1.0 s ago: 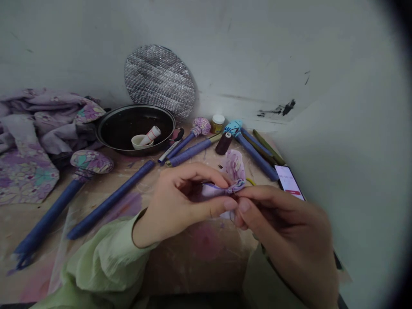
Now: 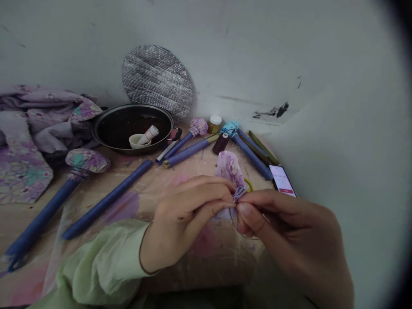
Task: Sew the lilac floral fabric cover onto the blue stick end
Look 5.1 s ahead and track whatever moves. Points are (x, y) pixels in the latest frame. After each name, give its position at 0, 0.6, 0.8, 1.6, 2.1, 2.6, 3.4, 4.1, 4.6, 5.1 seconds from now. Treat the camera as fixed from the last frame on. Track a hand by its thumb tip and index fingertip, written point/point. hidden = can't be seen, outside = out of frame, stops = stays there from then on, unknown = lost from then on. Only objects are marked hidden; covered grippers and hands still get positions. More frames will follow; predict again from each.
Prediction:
small lilac floral fabric cover: (232, 183) (232, 185) (236, 186) (232, 192) (230, 188) (232, 190) (237, 189) (228, 207) (224, 207) (222, 207)
sewing needle with dark thread: (236, 203) (234, 202) (235, 204) (236, 212) (237, 206) (237, 205) (239, 205) (232, 179) (230, 169) (228, 167)
left hand: (229, 204)/(236, 210) (230, 201)/(238, 205) (228, 203)/(240, 209) (229, 198)/(235, 200) (230, 198)/(235, 190) (229, 196)/(234, 194) (235, 203)/(241, 205) (233, 200)/(237, 200) (234, 195)/(235, 196) (232, 193)/(232, 192)
right hand: (240, 205)/(236, 221) (237, 198)/(255, 208) (240, 199)/(267, 213) (236, 212)/(234, 224) (240, 204)/(237, 224) (238, 203)/(239, 227) (241, 203)/(239, 225) (229, 176)/(234, 191) (229, 164)/(233, 184) (223, 163)/(227, 176)

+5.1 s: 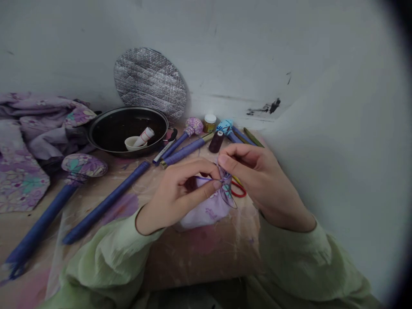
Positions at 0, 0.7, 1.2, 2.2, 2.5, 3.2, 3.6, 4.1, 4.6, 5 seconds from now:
small lilac floral fabric cover: (214, 199) (213, 194) (216, 190) (212, 183) (212, 183) (210, 193) (206, 197) (216, 201) (219, 210) (222, 213)
sewing needle with dark thread: (218, 161) (219, 154) (219, 153) (217, 148) (218, 148) (216, 149) (210, 153) (222, 149) (235, 130) (236, 131)
left hand: (223, 186)/(224, 185) (223, 184)/(221, 171) (216, 185)/(219, 169) (222, 184)/(220, 167) (230, 191)/(220, 167) (220, 178)/(218, 169) (215, 179)/(216, 171) (227, 188)/(227, 190) (230, 199)/(230, 197) (230, 206)/(234, 204)
right hand: (214, 158)/(218, 170) (215, 145)/(216, 163) (218, 151)/(218, 163) (214, 150)/(214, 160) (214, 150)/(216, 161) (212, 152)/(212, 161) (209, 153)/(208, 163) (220, 147)/(223, 157) (231, 117)/(240, 132) (233, 123)/(240, 131)

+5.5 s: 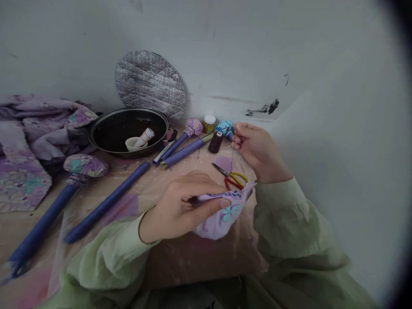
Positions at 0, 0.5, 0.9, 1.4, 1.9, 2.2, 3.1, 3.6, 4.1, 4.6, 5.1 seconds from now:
small lilac floral fabric cover: (222, 213) (210, 211) (234, 223) (249, 253) (230, 220) (228, 219) (210, 174) (208, 162) (212, 169) (214, 170) (220, 171)
sewing needle with dark thread: (234, 131) (242, 156) (302, 166) (336, 207) (326, 210) (340, 192) (226, 180) (215, 172) (219, 177) (219, 179) (221, 180)
left hand: (230, 205)/(236, 203) (219, 194)/(220, 192) (226, 202)/(236, 204) (233, 189)/(227, 184) (236, 188)/(236, 175) (230, 178)/(235, 172) (211, 167)/(211, 165) (209, 165)/(209, 156) (212, 170)/(213, 164) (214, 170)/(213, 167) (210, 181)/(213, 180)
right hand: (230, 123)/(238, 130) (238, 153)/(235, 174) (288, 178)/(287, 197) (308, 216)/(306, 236) (297, 217)/(280, 227) (312, 199)/(296, 206) (225, 179)/(222, 187) (210, 177)/(208, 181) (215, 183)/(212, 188) (216, 183)/(215, 191) (220, 184)/(217, 192)

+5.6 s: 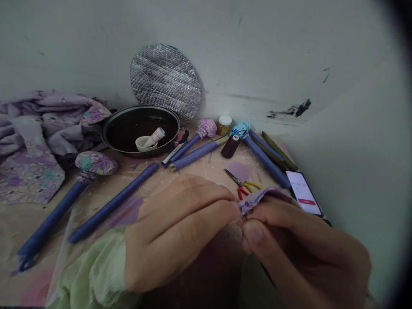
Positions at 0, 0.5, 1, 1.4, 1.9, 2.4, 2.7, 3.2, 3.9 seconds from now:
small lilac floral fabric cover: (249, 204) (250, 205) (231, 186) (238, 189) (241, 216) (240, 220) (239, 224) (234, 217) (238, 243)
sewing needle with dark thread: (245, 219) (245, 221) (227, 199) (232, 185) (236, 189) (234, 188) (236, 181) (241, 178) (260, 176)
left hand: (218, 224)/(237, 214) (254, 233)/(247, 225) (212, 184)/(226, 185) (218, 192)/(234, 192) (220, 199)/(234, 201) (226, 208)/(235, 210) (230, 212)/(234, 218) (224, 201)/(229, 209) (237, 242)/(242, 250)
right hand: (241, 221)/(243, 239) (238, 221)/(245, 239) (226, 203)/(221, 216) (231, 201)/(223, 212) (255, 193)/(246, 184) (231, 186)/(228, 198) (234, 176)/(233, 197) (241, 160)/(230, 181) (261, 149)/(261, 166)

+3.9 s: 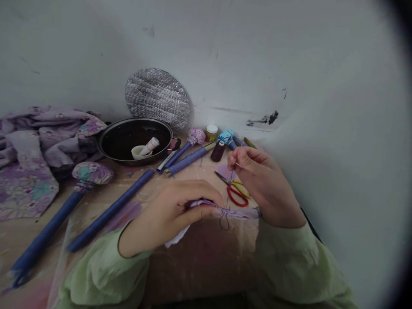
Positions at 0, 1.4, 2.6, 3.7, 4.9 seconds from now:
small lilac floral fabric cover: (222, 211) (218, 215) (248, 213) (222, 225) (194, 199)
sewing needle with dark thread: (234, 167) (238, 191) (325, 246) (330, 206) (216, 185)
left hand: (222, 212)/(225, 215) (216, 205)/(219, 205) (264, 209)/(265, 196) (230, 202)/(232, 198) (206, 181)/(208, 181)
right hand: (232, 148)/(235, 161) (237, 177)/(234, 192) (314, 243)/(288, 241) (381, 195)/(368, 203) (217, 183)/(213, 189)

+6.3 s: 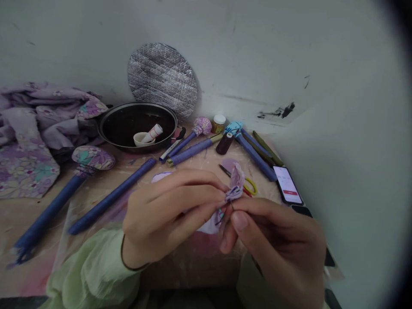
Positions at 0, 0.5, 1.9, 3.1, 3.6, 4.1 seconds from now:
small lilac floral fabric cover: (229, 196) (234, 199) (222, 202) (233, 204) (232, 204) (221, 226)
sewing needle with dark thread: (232, 208) (235, 214) (231, 213) (238, 207) (240, 209) (231, 186)
left hand: (221, 200)/(227, 205) (225, 206)/(236, 220) (207, 197)/(225, 205) (224, 210)/(239, 213) (226, 207)/(237, 211) (226, 207)/(233, 213)
right hand: (227, 214)/(220, 216) (233, 220)/(226, 242) (230, 217)/(226, 241) (236, 210)/(234, 231) (246, 206)/(241, 215) (228, 184)/(228, 201)

